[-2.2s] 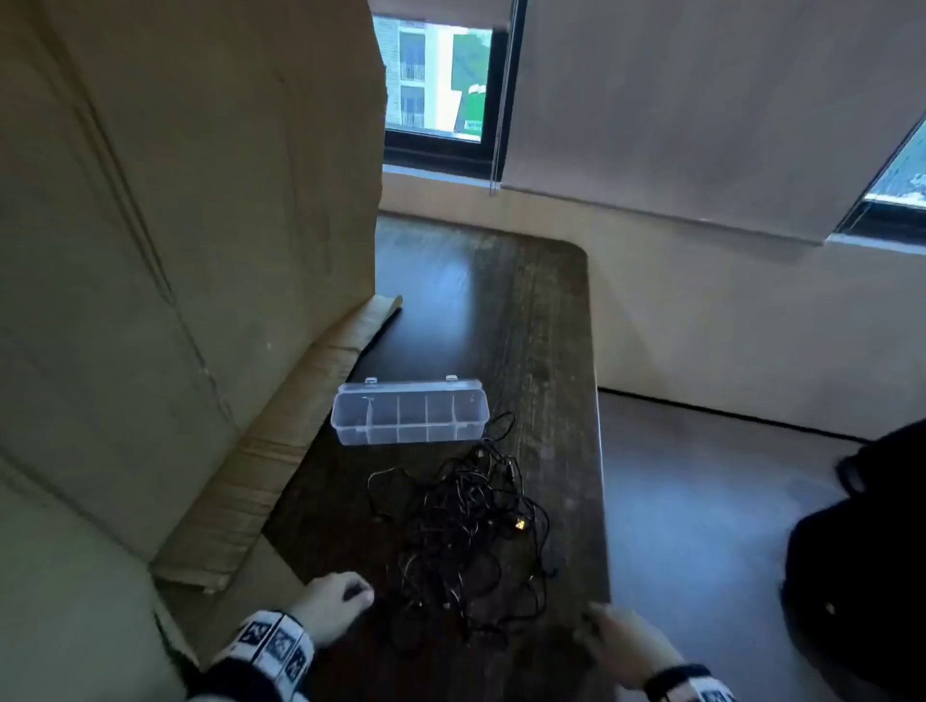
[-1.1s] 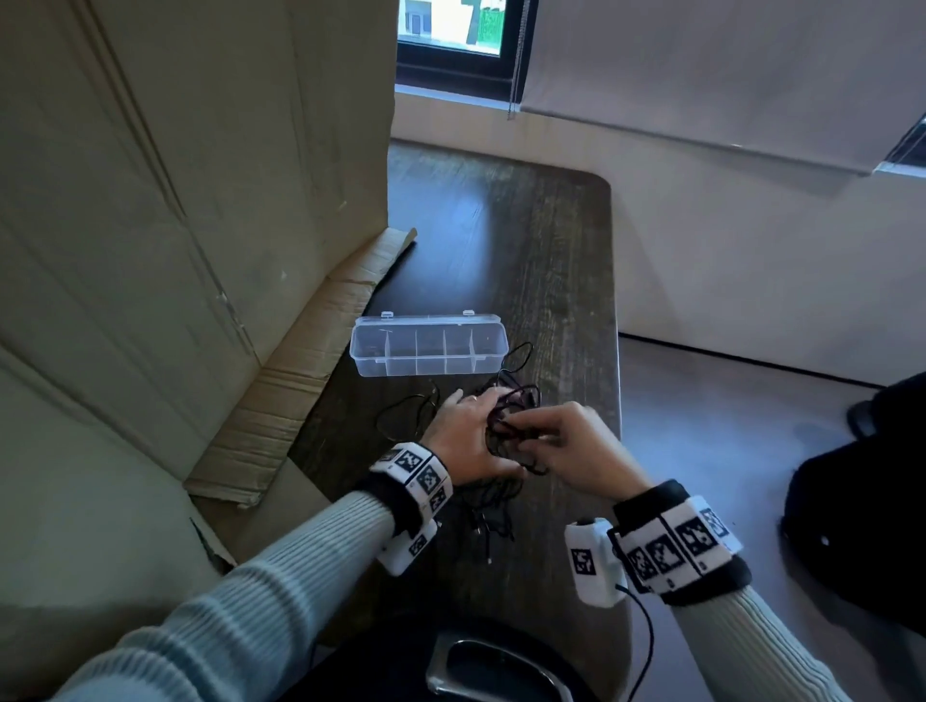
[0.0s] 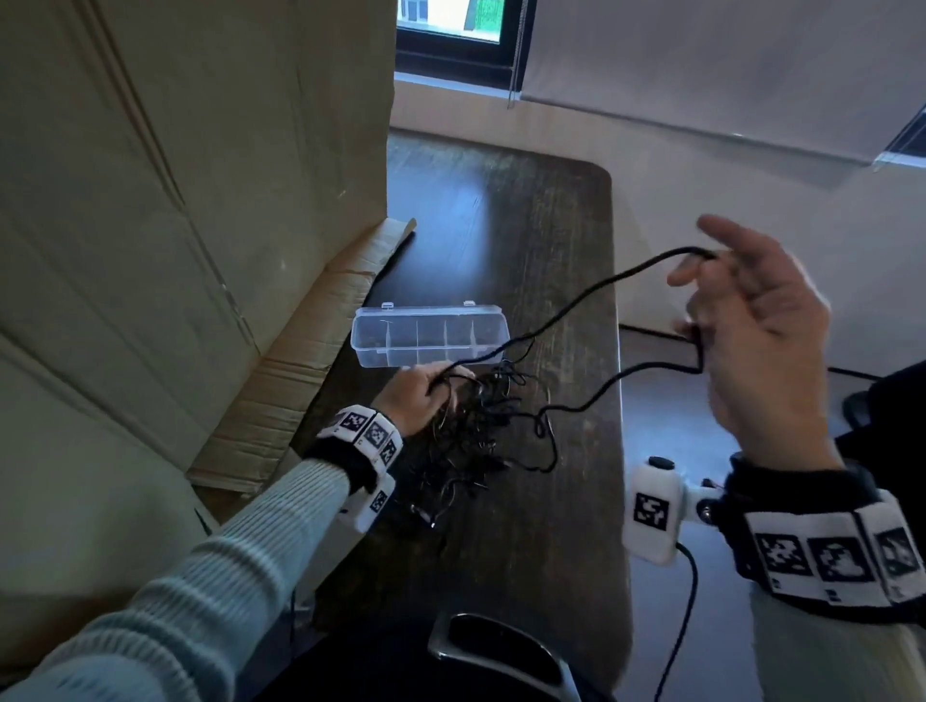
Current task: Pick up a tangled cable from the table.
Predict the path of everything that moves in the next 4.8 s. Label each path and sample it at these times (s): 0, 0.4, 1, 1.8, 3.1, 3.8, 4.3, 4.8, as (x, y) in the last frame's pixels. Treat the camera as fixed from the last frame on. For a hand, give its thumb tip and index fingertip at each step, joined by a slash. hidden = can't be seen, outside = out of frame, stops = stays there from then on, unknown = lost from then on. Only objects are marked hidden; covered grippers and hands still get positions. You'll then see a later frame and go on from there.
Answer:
long black cable: (615, 326) (595, 331) (661, 311) (558, 372) (869, 288) (855, 337) (579, 348) (745, 244)
left hand: (458, 379)/(475, 380) (457, 427)/(456, 329) (537, 401)/(518, 409) (537, 366)/(528, 370) (471, 355)/(458, 359) (435, 382)/(431, 397) (496, 344)/(490, 344) (506, 376)/(481, 328)
right hand: (702, 266)/(701, 222) (640, 284)/(627, 242) (770, 260)/(798, 207) (527, 390)/(525, 362) outside/(918, 280) (912, 250)/(902, 279) (535, 356)/(544, 349) (745, 162)/(771, 166)

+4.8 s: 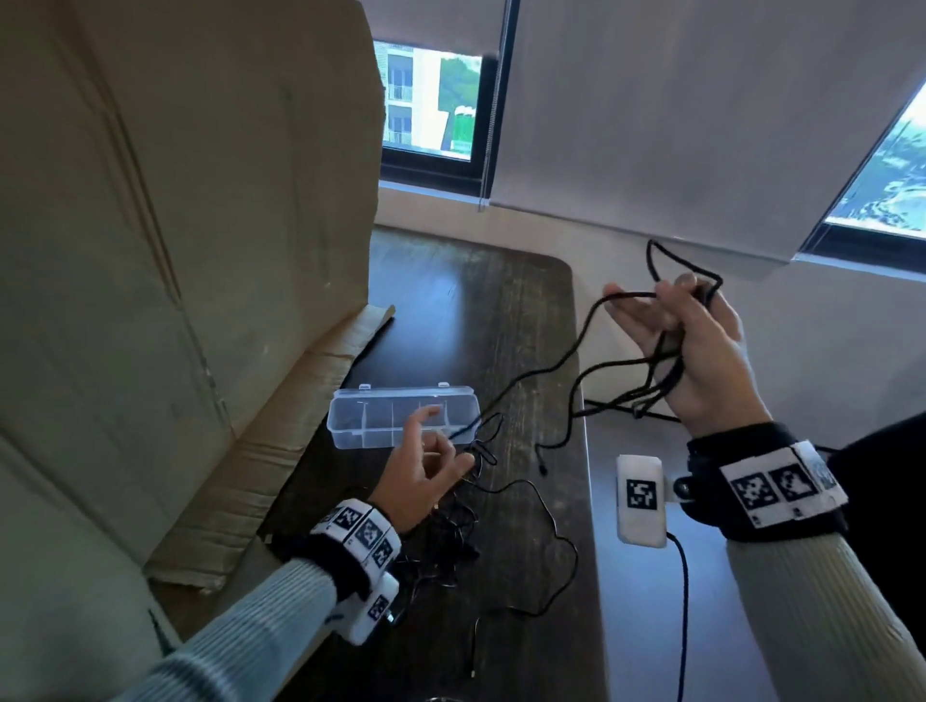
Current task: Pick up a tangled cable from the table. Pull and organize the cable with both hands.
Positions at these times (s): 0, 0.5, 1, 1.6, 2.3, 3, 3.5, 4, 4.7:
long black cable: (644, 355) (602, 359) (668, 329) (550, 378) (618, 386) (515, 436) (515, 436) (534, 448) (510, 409)
left hand: (472, 458)/(450, 412) (519, 435)/(514, 448) (511, 459)/(510, 466) (517, 389)/(528, 384) (491, 559)/(490, 501) unknown
right hand: (653, 283)/(671, 288) (609, 289)/(628, 294) (678, 255)/(707, 255) (515, 396)/(536, 398) (600, 377)/(611, 381) unknown

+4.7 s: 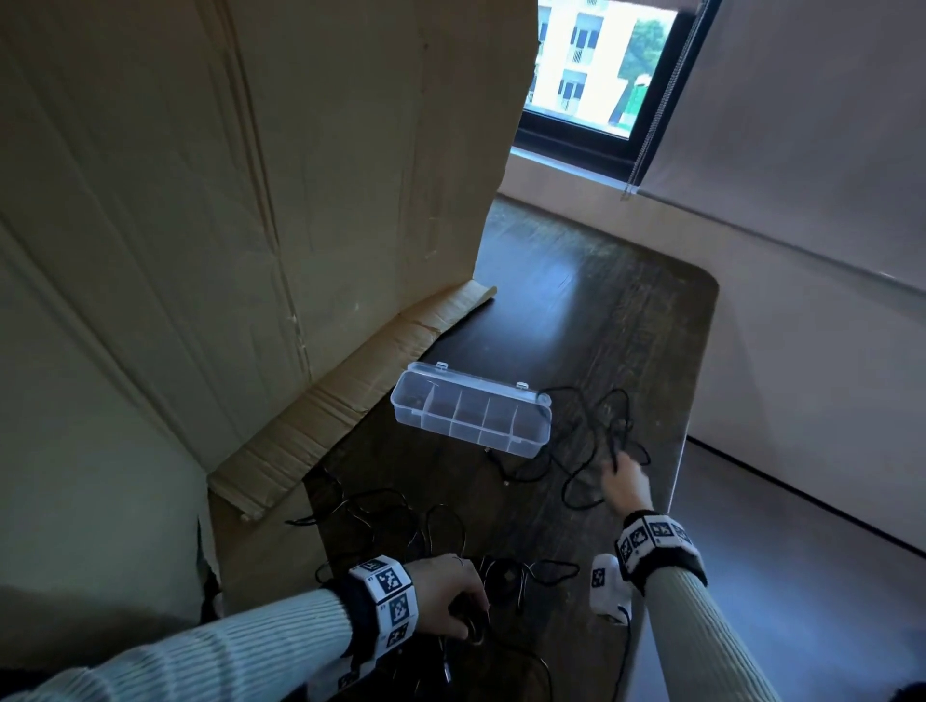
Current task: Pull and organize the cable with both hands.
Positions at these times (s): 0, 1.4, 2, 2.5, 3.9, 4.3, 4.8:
long black cable: (582, 441) (525, 541) stops
black USB cable: hidden (498, 588) (654, 550) (581, 592) (544, 617) (570, 569) (457, 610)
left hand: (470, 625)/(491, 600) (505, 611)/(514, 476) (508, 537)/(527, 500) (470, 621)/(499, 479) (502, 544)/(503, 554) (493, 544)/(502, 559) (555, 520)/(559, 535)
right hand: (603, 462)/(610, 461) (529, 539)/(525, 544) (794, 462)/(769, 484) (742, 416)/(731, 453) (579, 506)/(571, 514) (664, 427)/(636, 440) (532, 468)/(512, 486)

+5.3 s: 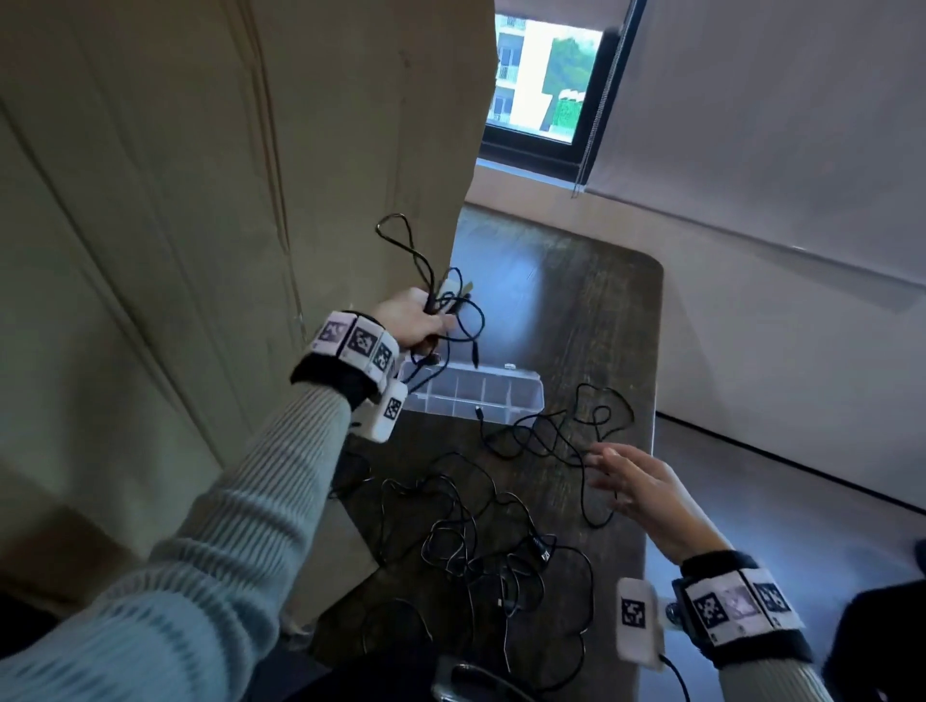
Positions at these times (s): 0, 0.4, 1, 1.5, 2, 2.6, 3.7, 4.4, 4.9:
black USB cable: (438, 304) (358, 360) (338, 408) stops
black cable with silver plug: (521, 572) (521, 572) (516, 557) (587, 463) (662, 443) (585, 427) (588, 484) (608, 580) (637, 616)
left hand: (458, 318)/(439, 325) (373, 394)/(369, 409) (405, 384)/(374, 357) (590, 544)/(597, 493) (528, 504)/(535, 493) (586, 515)/(618, 421) (598, 438)/(621, 442) (629, 535)/(619, 532) (631, 558)/(640, 545)
right hand: (607, 449)/(589, 447) (600, 501)/(585, 503) (533, 536)/(529, 533) (602, 413)/(589, 411) (784, 358)/(757, 347) (619, 361)/(599, 341) (553, 462)/(576, 440) (580, 555)/(598, 481) (616, 594)/(605, 548)

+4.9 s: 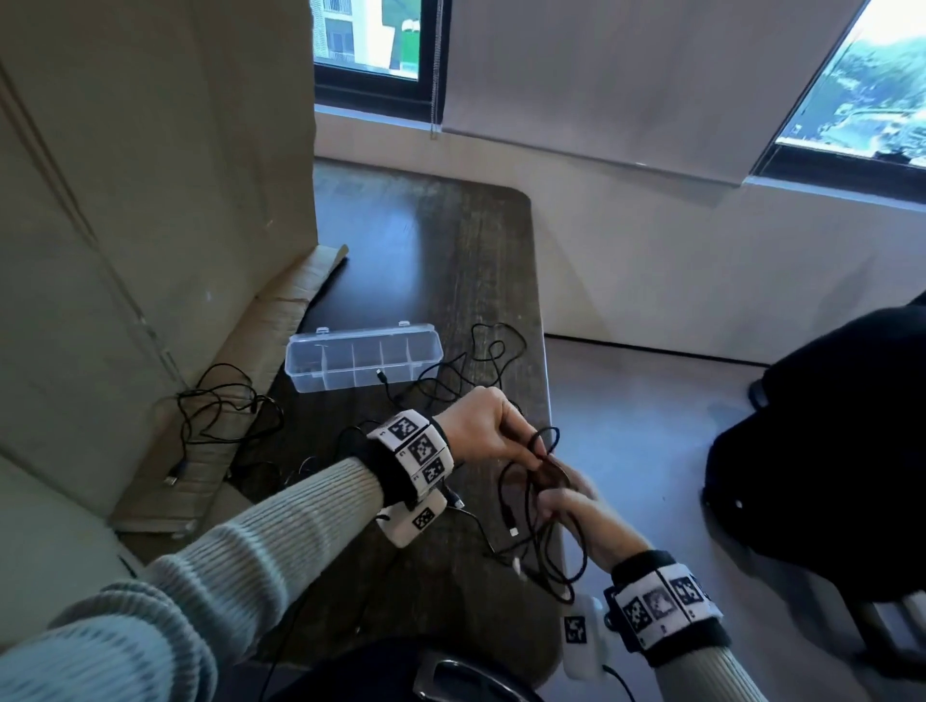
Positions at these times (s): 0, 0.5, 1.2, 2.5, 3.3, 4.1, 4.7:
black cable with silver plug: (541, 514) (559, 527) (541, 517) (461, 543) stops
black cable: hidden hidden hidden (431, 327) (578, 276) (448, 368) (609, 244)
thin black cable: hidden (432, 461) (396, 436) (328, 503) stops
left hand: (535, 468)/(541, 454) (465, 531)/(473, 434) (387, 419)/(397, 419) (331, 439)/(329, 424) (400, 417)/(395, 423) (441, 356)/(412, 274) (402, 552)/(417, 475)
right hand: (527, 502)/(513, 466) (529, 500)/(521, 503) (510, 521)/(505, 507) (529, 279)/(511, 278) (739, 203)/(721, 177) (436, 332)/(425, 364) (652, 180)/(609, 206)

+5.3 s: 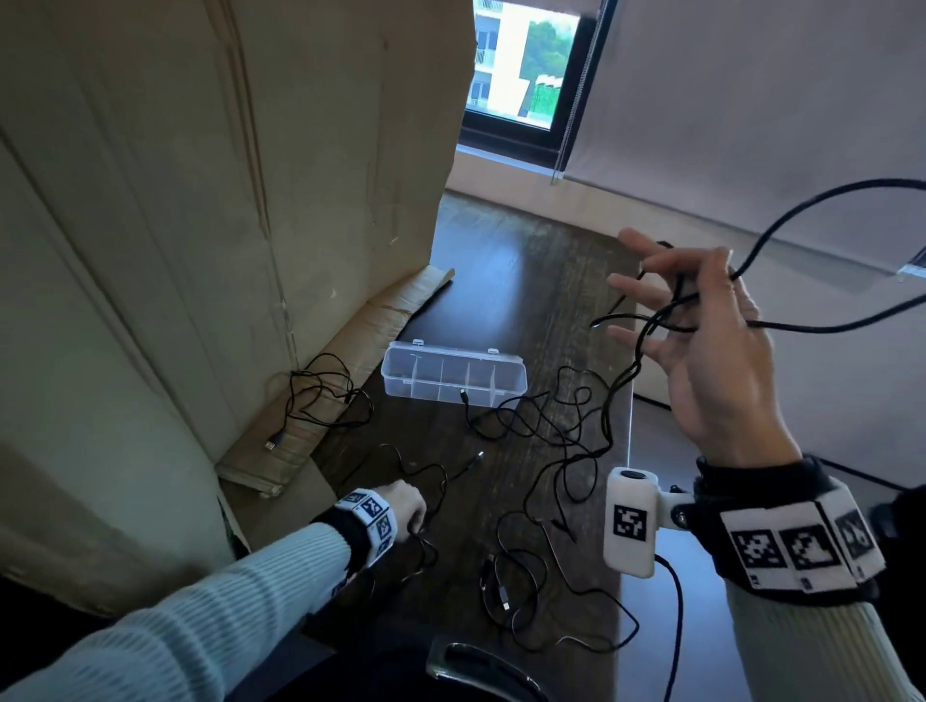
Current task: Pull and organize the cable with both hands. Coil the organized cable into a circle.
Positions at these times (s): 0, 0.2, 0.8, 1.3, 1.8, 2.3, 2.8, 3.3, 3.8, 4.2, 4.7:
black cable: (694, 304) (664, 298) (563, 353) (568, 448) (526, 493) (523, 440) (545, 402) (550, 382) (473, 424) (533, 404) (535, 392)
thin black cable: (420, 495) (395, 481) (471, 451) stops
left hand: (399, 528)/(406, 536) (363, 498)/(366, 495) (471, 498)/(480, 477) (435, 474)/(439, 464) (431, 418)/(430, 409) (509, 430)/(516, 416) (514, 440)/(514, 462) (458, 355)/(467, 375) (419, 305)/(439, 326) (517, 388)/(521, 424) (508, 379)/(522, 407)
right hand: (714, 249)/(650, 273) (650, 259)/(597, 275) (543, 323)/(505, 336) (558, 452)/(559, 450) (611, 516)/(609, 499) (517, 450)/(510, 465) (579, 393)/(560, 408) (621, 399)/(600, 407) (498, 470)/(495, 480) (537, 406)/(522, 403) (556, 396)/(552, 396)

